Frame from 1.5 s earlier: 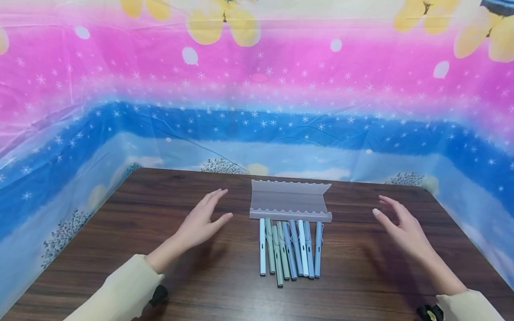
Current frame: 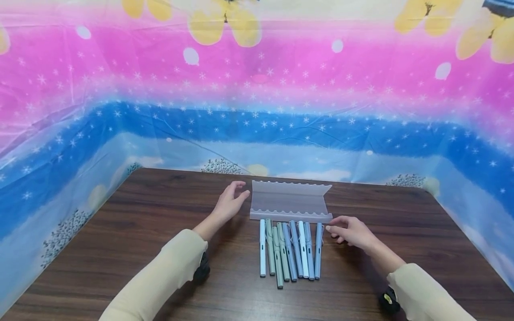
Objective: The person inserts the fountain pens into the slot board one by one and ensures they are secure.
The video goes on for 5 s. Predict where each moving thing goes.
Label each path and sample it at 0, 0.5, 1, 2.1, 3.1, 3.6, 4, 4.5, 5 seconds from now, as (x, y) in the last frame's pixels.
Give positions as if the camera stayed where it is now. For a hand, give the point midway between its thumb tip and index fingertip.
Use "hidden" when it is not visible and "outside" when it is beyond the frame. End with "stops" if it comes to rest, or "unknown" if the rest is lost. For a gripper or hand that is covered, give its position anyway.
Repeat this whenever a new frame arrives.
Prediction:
blue-gray fountain pen: (318, 251) (318, 251) (319, 251) (324, 256) (334, 233) (335, 219) (334, 208) (333, 195) (331, 189)
left hand: (243, 186) (248, 179) stops
right hand: (320, 222) (314, 223) (311, 225) (310, 228) (321, 203) (323, 191) (324, 182) (324, 170) (324, 166)

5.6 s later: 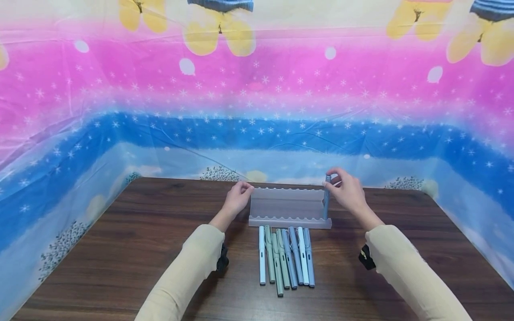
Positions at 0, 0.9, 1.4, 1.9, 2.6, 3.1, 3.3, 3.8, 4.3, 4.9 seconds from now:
right hand: (317, 177) (316, 177) (314, 176) (315, 176) (321, 180) (314, 197) (310, 205) (302, 224) (300, 229) (300, 233)

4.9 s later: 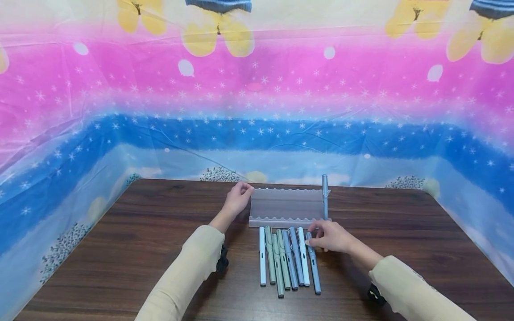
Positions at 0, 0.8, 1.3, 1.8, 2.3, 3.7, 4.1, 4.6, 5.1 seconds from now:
light blue fountain pen: (313, 263) (321, 265) (321, 255) (321, 248) (321, 239) (323, 200) (322, 193) (320, 196) (319, 198)
right hand: (300, 233) (301, 233) (304, 223) (305, 215) (307, 207) (315, 175) (316, 170) (313, 175) (311, 177)

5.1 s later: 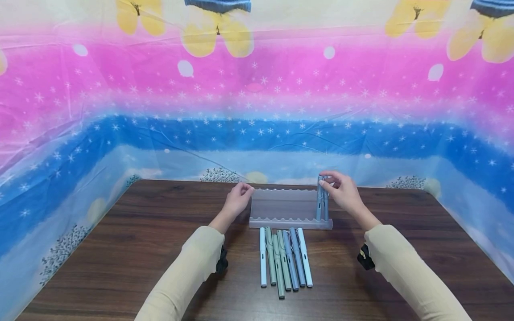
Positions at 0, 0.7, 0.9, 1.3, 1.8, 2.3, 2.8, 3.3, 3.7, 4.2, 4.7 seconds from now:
right hand: (312, 177) (311, 178) (311, 178) (310, 177) (311, 177) (309, 183) (304, 205) (300, 220) (297, 226) (295, 231) (295, 233)

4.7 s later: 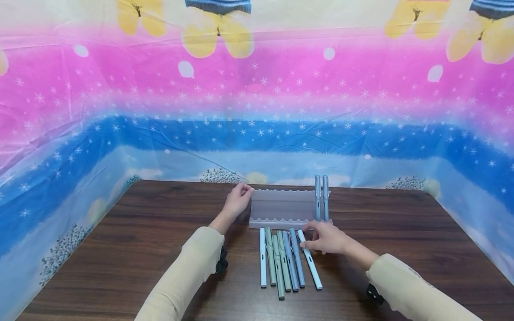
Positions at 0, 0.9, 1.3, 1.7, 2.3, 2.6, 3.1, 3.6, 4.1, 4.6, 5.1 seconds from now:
pale ice-blue fountain pen: (310, 260) (321, 260) (321, 254) (319, 245) (317, 234) (317, 227) (318, 211) (314, 199) (312, 198) stops
right hand: (295, 233) (297, 232) (299, 226) (300, 217) (302, 207) (303, 200) (306, 188) (307, 176) (306, 178) (303, 181) (303, 183)

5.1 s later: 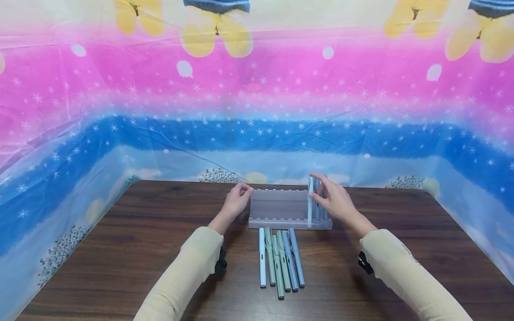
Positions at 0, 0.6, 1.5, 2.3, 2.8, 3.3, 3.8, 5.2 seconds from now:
blue fountain pen: (297, 258) (297, 258) (297, 258) (297, 258) (297, 258) (300, 259) (309, 263) (307, 232)
right hand: (302, 183) (302, 181) (299, 188) (287, 222) (284, 228) (284, 231) (289, 235) (296, 205)

